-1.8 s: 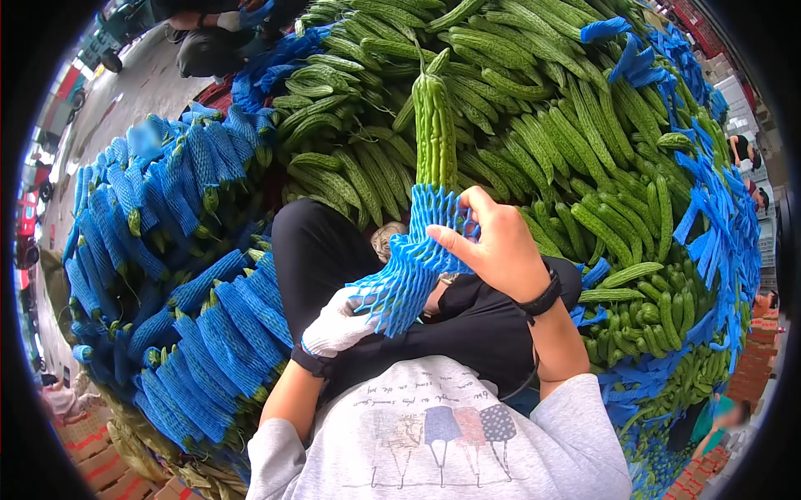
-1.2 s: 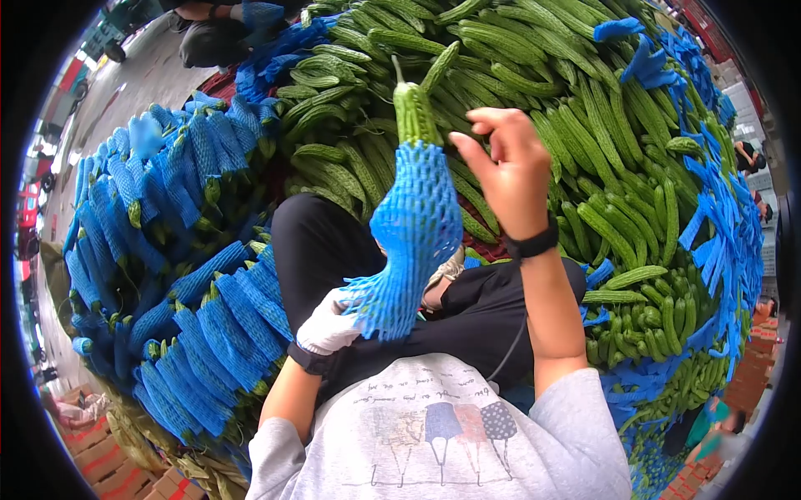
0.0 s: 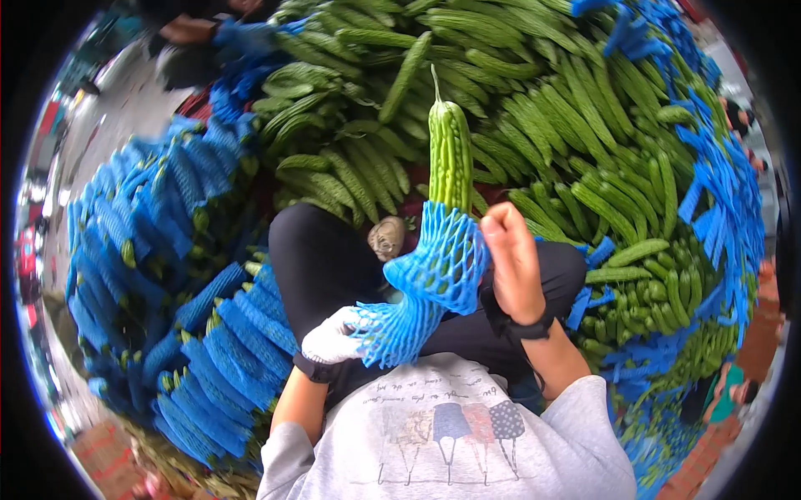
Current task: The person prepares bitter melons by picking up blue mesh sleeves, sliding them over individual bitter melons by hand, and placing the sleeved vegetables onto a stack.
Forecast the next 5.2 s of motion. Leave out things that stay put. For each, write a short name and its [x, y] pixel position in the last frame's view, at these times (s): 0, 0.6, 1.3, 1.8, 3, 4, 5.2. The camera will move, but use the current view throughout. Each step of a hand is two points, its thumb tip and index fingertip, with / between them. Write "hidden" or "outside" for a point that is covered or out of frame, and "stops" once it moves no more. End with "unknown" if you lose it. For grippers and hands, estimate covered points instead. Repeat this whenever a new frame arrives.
pale green bitter melon with long stem: [448, 194] [617, 312] [626, 383] [617, 391] outside hidden hidden
blue foam mesh sleeve: [425, 281] [558, 315] [597, 341] [569, 296] hidden [541, 214] [464, 195]
left hand: [373, 350]/[394, 328] [544, 298]/[530, 302] [577, 287]/[579, 287] [570, 257]/[574, 251] [531, 277]/[552, 263] [493, 193]/[505, 200] [430, 232]/[427, 224]
right hand: [483, 227]/[478, 225] [601, 318]/[601, 302] [633, 381]/[631, 374] [636, 399]/[627, 389] outside [582, 431]/[591, 420] [405, 209]/[413, 206]

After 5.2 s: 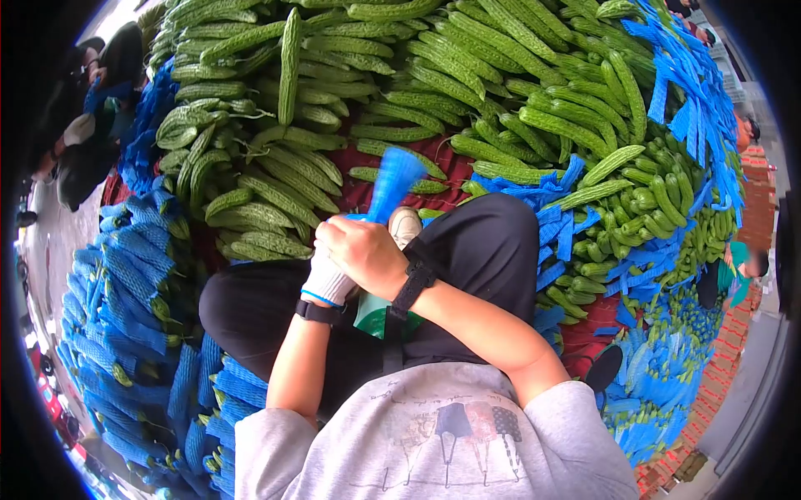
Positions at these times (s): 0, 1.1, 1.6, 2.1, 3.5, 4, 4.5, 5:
blue foam mesh sleeve: [388, 190] [300, 238] [322, 235] [312, 250] [299, 420] [278, 340] [264, 399] [231, 495]
green bitter melon: [407, 182] [407, 182] [385, 178] [393, 117] [240, 281] [262, 287] [267, 378] [229, 489]
left hand: [368, 242]/[362, 232] [284, 221]/[310, 197] [306, 213]/[330, 200] [325, 229]/[325, 202] [314, 398]/[272, 374] [309, 406]/[295, 397] [296, 446]/[282, 446] outside
right hand: [321, 246]/[327, 240] [342, 295]/[332, 292] [404, 194]/[407, 171] [393, 136]/[394, 130] [289, 400]/[299, 367] [288, 202]/[304, 204] [259, 336]/[218, 291] [259, 464]/[210, 473]

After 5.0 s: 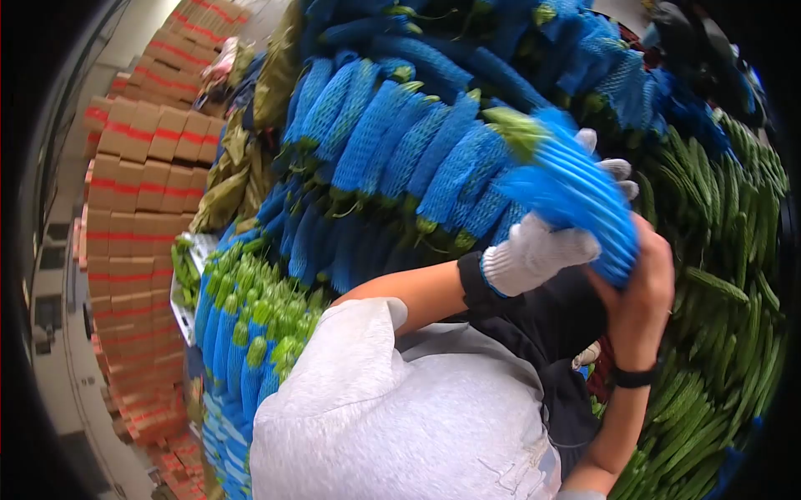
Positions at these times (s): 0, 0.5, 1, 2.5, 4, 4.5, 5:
blue foam mesh sleeve: [573, 194] [283, 236] [303, 226] [316, 230] hidden hidden hidden
green bitter melon: [563, 185] [281, 233] [302, 225] [316, 229] hidden hidden hidden
left hand: [578, 178]/[586, 149] [281, 208]/[272, 208] [330, 224]/[312, 202] [324, 259]/[321, 236] [267, 163]/[260, 162] [633, 176]/[640, 166] [644, 245]/[645, 241]
right hand: [604, 274]/[646, 219] [515, 466]/[447, 443] [357, 352]/[276, 376] [389, 252]/[380, 266] [705, 371]/[707, 364] [637, 325]/[636, 323] [636, 343]/[637, 342]

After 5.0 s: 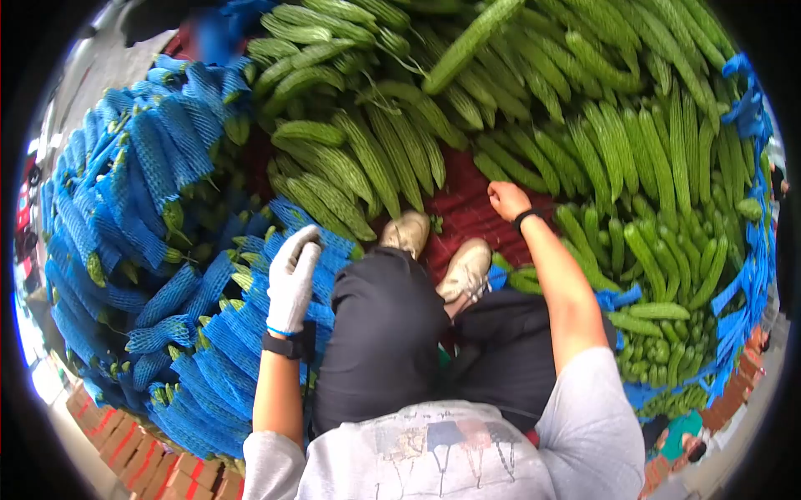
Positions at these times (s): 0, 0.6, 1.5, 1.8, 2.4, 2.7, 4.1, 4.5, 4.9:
bunch of flat blue mesh sleeves: [616, 302] [616, 302] [616, 302] [576, 315] [616, 281] [622, 245] [594, 271] stops
blue foam mesh sleeve: hidden hidden hidden hidden hidden hidden [501, 425] [456, 399] [442, 395]
left hand: [314, 248]/[315, 232] [346, 254]/[346, 242] unknown
right hand: [494, 198]/[493, 195] [490, 276]/[499, 284] [543, 343]/[549, 359] [534, 307]/[539, 335] [607, 270]/[612, 262] [644, 220]/[640, 225] [467, 495]/[514, 465] [459, 404]/[465, 388] [461, 412]/[459, 369]

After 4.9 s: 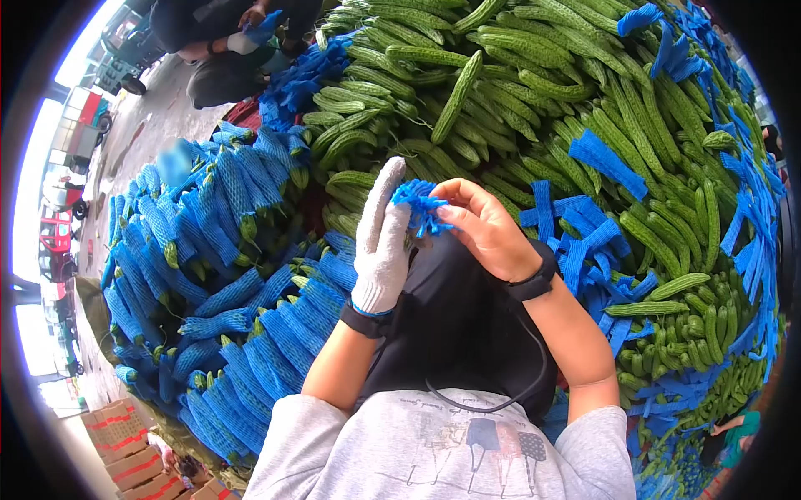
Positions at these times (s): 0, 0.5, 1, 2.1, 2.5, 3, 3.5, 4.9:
blue foam mesh sleeve: [421, 206] [423, 192] [422, 172] [359, 213] [356, 218] [382, 262] [355, 277] [250, 269]
long thick green bitter melon: [457, 97] [457, 97] [457, 97] [469, 105] [497, 90] [422, 103] [383, 120] [243, 271]
left hand: [408, 205]/[403, 168] [410, 216]/[392, 183] [412, 207]/[410, 190] [356, 184]/[366, 181] [387, 197]/[374, 169] [386, 239]/[404, 198] [374, 262]/[377, 221] [291, 322]/[220, 293]
right hand: [433, 218]/[430, 198] [432, 165]/[433, 167] [360, 218]/[356, 202] [467, 100]/[465, 98] [492, 83]/[488, 89] [418, 139]/[412, 116] [384, 248]/[397, 229] [237, 251]/[246, 232]

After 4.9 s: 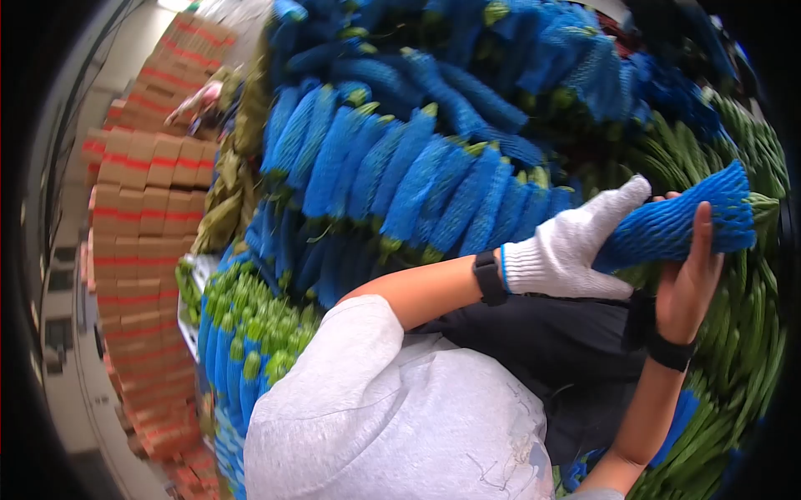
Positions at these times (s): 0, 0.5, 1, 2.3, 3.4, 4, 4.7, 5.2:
blue foam mesh sleeve: [676, 225] [257, 238] [287, 236] hidden hidden hidden hidden hidden
long thick green bitter melon: [682, 225] [255, 237] [286, 233] hidden hidden hidden hidden hidden
blue foam mesh sleeve: hidden hidden hidden [649, 361] [688, 278] [695, 271] [641, 227] [627, 238]
left hand: [617, 274]/[636, 173] [270, 243]/[261, 232] [297, 255]/[283, 242] [715, 261]/[708, 287] [677, 259]/[677, 238] [670, 277]/[678, 270] [648, 227]/[651, 225] [622, 252]/[643, 239]
right hand: [697, 213]/[691, 198] [652, 265]/[648, 244] [674, 283]/[671, 271] [652, 356]/[653, 355] [694, 280]/[692, 280] [665, 259]/[670, 253] [622, 265]/[628, 266] [634, 265]/[632, 263]

